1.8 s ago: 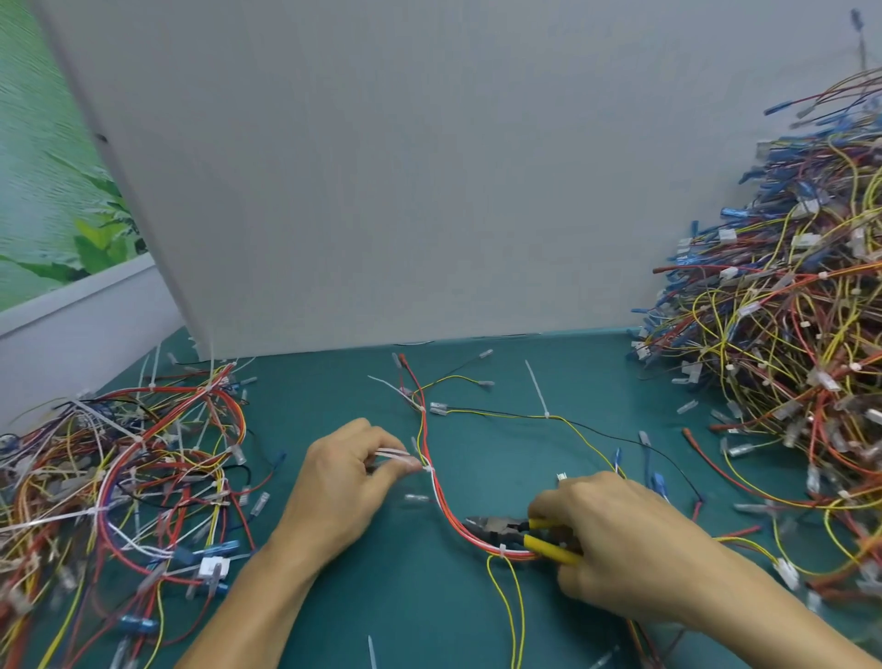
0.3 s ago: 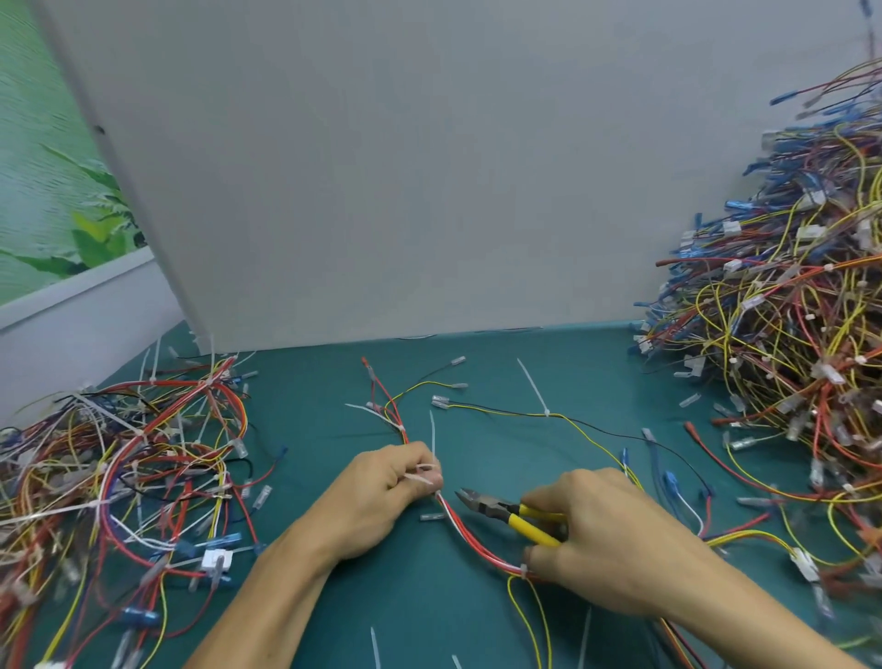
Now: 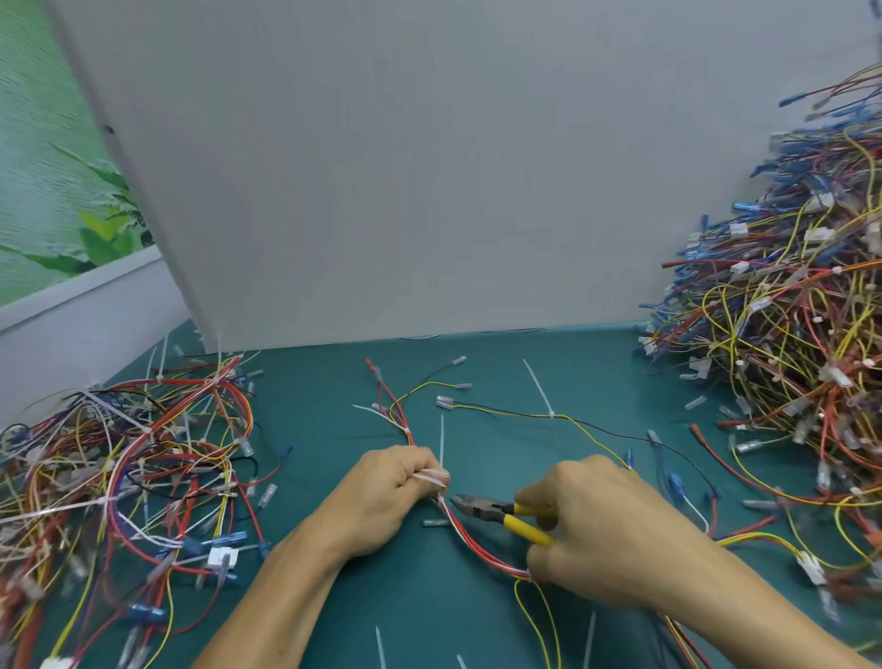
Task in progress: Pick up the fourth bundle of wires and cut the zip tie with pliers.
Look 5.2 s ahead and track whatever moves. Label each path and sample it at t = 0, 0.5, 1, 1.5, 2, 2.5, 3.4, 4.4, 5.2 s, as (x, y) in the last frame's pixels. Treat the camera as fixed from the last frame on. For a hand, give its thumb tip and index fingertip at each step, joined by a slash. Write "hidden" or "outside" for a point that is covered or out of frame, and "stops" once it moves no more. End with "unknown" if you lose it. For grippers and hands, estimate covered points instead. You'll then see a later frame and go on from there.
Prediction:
yellow-handled cutting pliers: (507, 515) (489, 509) (485, 515) (486, 518) (525, 445) (469, 520) (491, 506) (420, 483) (408, 480)
red and yellow zip-tied wire bundle: (493, 561) (491, 549) (486, 550) (490, 552) (493, 559) (493, 559) (500, 604) (480, 607) (461, 596)
bunch of white zip tie offcuts: (429, 477) (430, 471) (430, 470) (432, 472) (354, 417) (314, 416) (385, 449) (375, 440) (369, 438)
left hand: (443, 470)/(443, 493) (445, 462)/(429, 486) (444, 461)/(425, 483) (446, 460)/(424, 484) (378, 420)/(395, 440) (344, 395)/(330, 432) (378, 436)/(392, 444) (380, 434)/(376, 448) (379, 433)/(375, 446)
right hand: (530, 536)/(555, 525) (513, 526)/(538, 521) (515, 525)/(520, 524) (516, 527)/(527, 529) (511, 463)/(537, 460) (475, 540)/(482, 512) (504, 540)/(500, 516) (442, 486)/(438, 482) (438, 478)/(420, 470)

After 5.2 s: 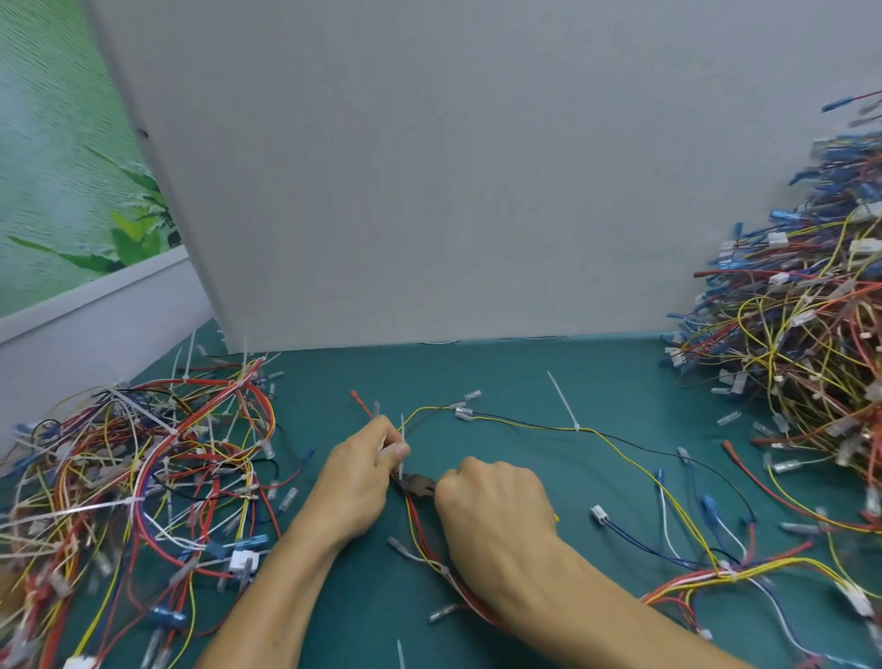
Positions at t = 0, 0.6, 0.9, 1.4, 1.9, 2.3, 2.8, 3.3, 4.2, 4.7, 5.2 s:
yellow-handled cutting pliers: (430, 490) (624, 426) (629, 427) (578, 477) (597, 461) (583, 484) (576, 482) (573, 484) (663, 563) (643, 515) (644, 425)
red and yellow zip-tied wire bundle: (482, 611) (526, 628) (526, 628) (489, 622) (508, 639) (514, 645) (524, 650) (523, 647) (546, 665) (531, 603) (515, 555)
bunch of white zip tie offcuts: (390, 444) (409, 417) (489, 392) (505, 439) (508, 442) (508, 443) (506, 444) (504, 440) (519, 665) outside outside
left hand: (400, 440)/(396, 453) (432, 435)/(445, 427) (508, 415)/(509, 420) (529, 465)/(541, 453) (527, 461)/(523, 476) (524, 462)/(520, 476) (525, 462)/(523, 478) (521, 460)/(519, 477) (488, 653)/outside (479, 527)/(436, 553) (411, 494)/(402, 457)
right hand: (460, 488)/(442, 479) (644, 433)/(636, 408) (643, 428)/(651, 413) (593, 474)/(595, 462) (614, 465)/(611, 451) (611, 482)/(601, 466) (596, 479)/(599, 468) (599, 487)/(610, 486) (632, 586)/(705, 603) (634, 525)/(679, 540) (617, 462)/(632, 458)

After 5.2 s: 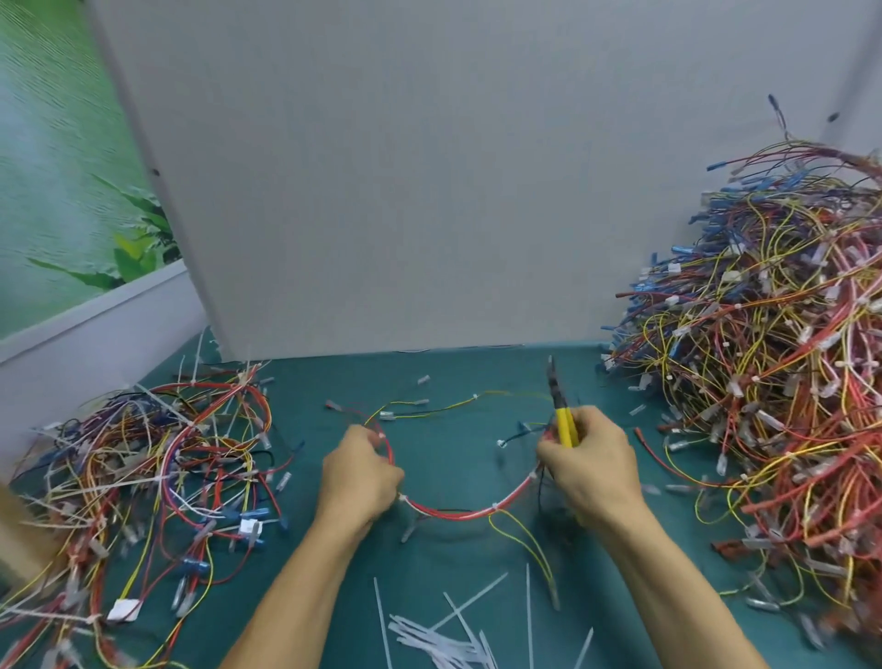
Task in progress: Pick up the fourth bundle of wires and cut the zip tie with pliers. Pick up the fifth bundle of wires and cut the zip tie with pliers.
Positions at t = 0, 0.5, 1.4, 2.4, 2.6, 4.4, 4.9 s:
yellow-handled cutting pliers: (562, 412) (580, 414) (582, 404) (517, 432) (540, 425) hidden hidden
red and yellow zip-tied wire bundle: (466, 515) (470, 492) (485, 485) (486, 443) (502, 463) hidden hidden
left hand: (385, 472)/(378, 444) (401, 433)/(396, 402) (484, 450)/(481, 426) (499, 469)/(516, 436) (499, 470)/(506, 440) unknown
right hand: (543, 441)/(553, 437) (541, 425)/(549, 398) (540, 411)/(550, 395) (495, 428)/(511, 457) (521, 428)/(532, 453) unknown

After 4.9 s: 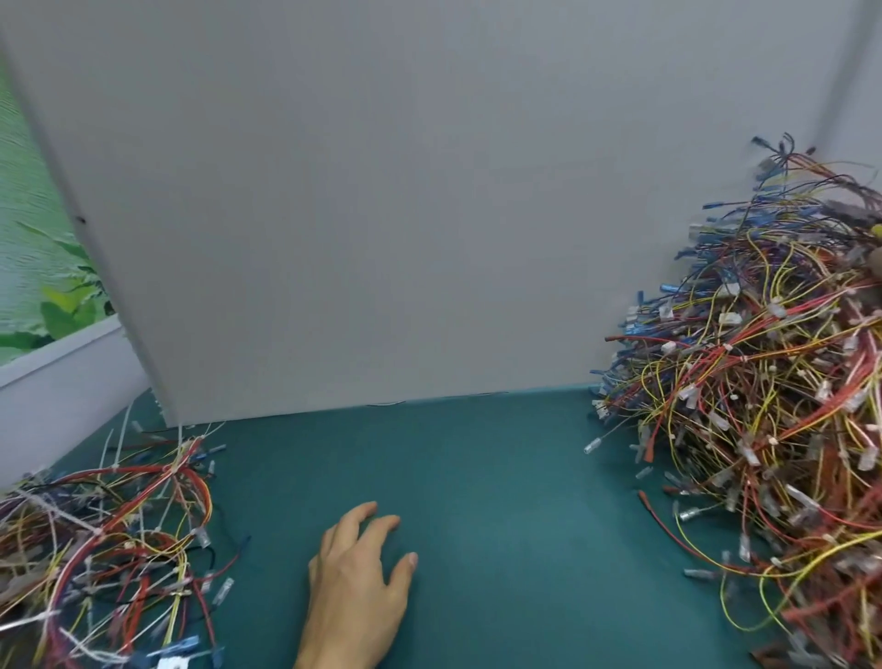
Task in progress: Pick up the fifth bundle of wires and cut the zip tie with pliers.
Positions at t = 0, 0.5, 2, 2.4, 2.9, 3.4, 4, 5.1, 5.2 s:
yellow-handled cutting pliers: hidden hidden (506, 564) (505, 564) (506, 565) (504, 564) (524, 537) (608, 485) (591, 442)
red and yellow zip-tied wire bundle: (80, 559) (80, 559) (95, 542) (104, 553) (99, 559) (192, 372) (452, 475) (481, 528) (478, 550)

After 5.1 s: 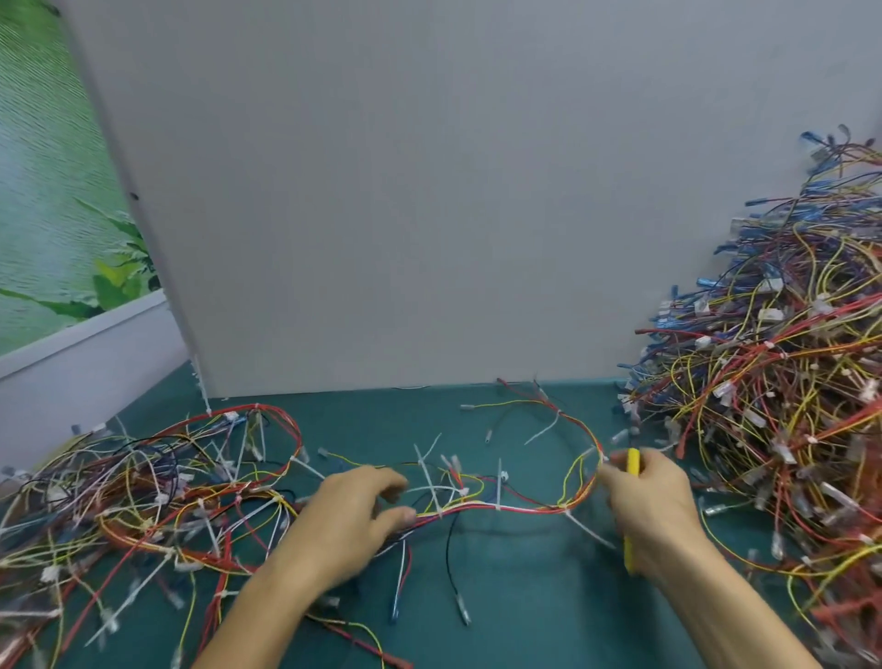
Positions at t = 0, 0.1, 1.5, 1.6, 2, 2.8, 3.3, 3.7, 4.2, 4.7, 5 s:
yellow-handled cutting pliers: (633, 476) (617, 431) (451, 531) (450, 534) (500, 490) (466, 528) (579, 466) (626, 455) (668, 437) (604, 440) (586, 429)
red and yellow zip-tied wire bundle: (503, 508) (501, 527) (558, 557) (556, 557) (479, 491) (458, 525) (542, 476) (575, 469) (612, 463) (548, 471) (514, 457)
small tangled heap of wires: (152, 517) (152, 517) (143, 513) (142, 515) (137, 514) (137, 512) (140, 513) (154, 516) (126, 510) (153, 511) (153, 511)
left hand: (418, 510)/(410, 478) (422, 519)/(413, 481) (330, 523)/(346, 515) (337, 508)/(351, 503) (325, 481)/(335, 478) (319, 464)/(323, 475) (257, 480)/(263, 464) (371, 524)/(386, 511) (216, 552)/(239, 569) (455, 511)/(462, 532) (513, 497)/(551, 543)
right hand: (603, 469)/(606, 466) (606, 444)/(614, 438) (437, 549)/(444, 514) (436, 546)/(437, 512) (475, 496)/(494, 500) (484, 542)/(467, 530) (539, 455)/(547, 470) (591, 430)/(597, 443) (626, 407)/(638, 411) (563, 413)/(569, 417) (540, 393)/(543, 393)

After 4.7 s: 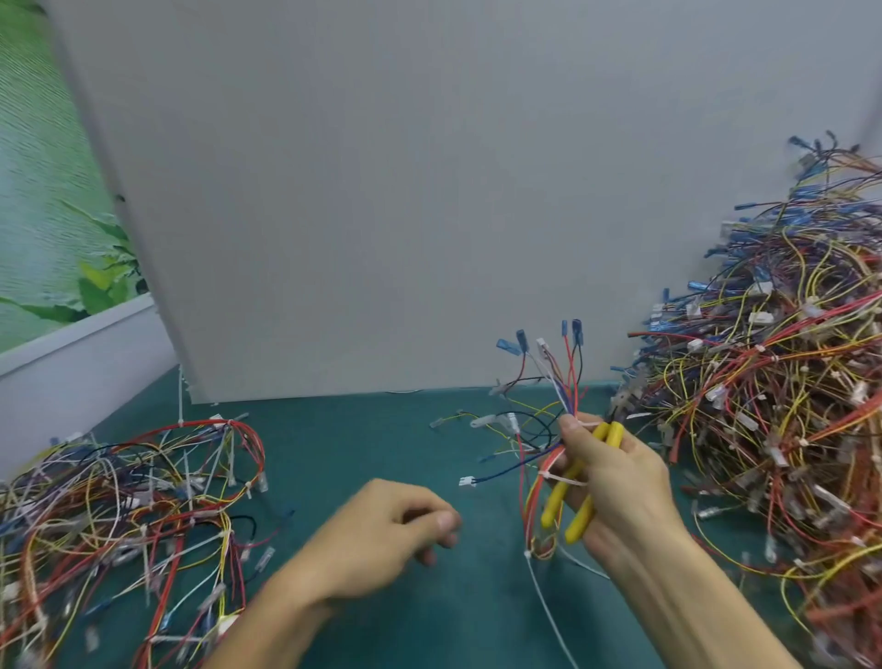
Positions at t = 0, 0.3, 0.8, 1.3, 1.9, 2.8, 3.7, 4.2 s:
yellow-handled cutting pliers: (598, 444) (580, 433) (668, 444) (659, 495) (649, 511) (651, 495) (595, 478) (584, 485)
red and yellow zip-tied wire bundle: (543, 476) (508, 463) (524, 460) (496, 504) (494, 617) (491, 571) (473, 525) (472, 555)
left hand: (449, 518)/(456, 538) (508, 503)/(547, 549) (409, 395)/(411, 396) (342, 368)/(362, 380) (364, 466)/(359, 495) (485, 563)/(502, 552) (457, 531)/(475, 520) (453, 558)/(473, 558)
right hand: (557, 417)/(563, 421) (534, 397)/(537, 398) (613, 434)/(638, 427) (628, 505)/(636, 496) (637, 537)/(642, 535) (619, 519)/(647, 530) (558, 514)/(569, 488) (559, 505)/(579, 506)

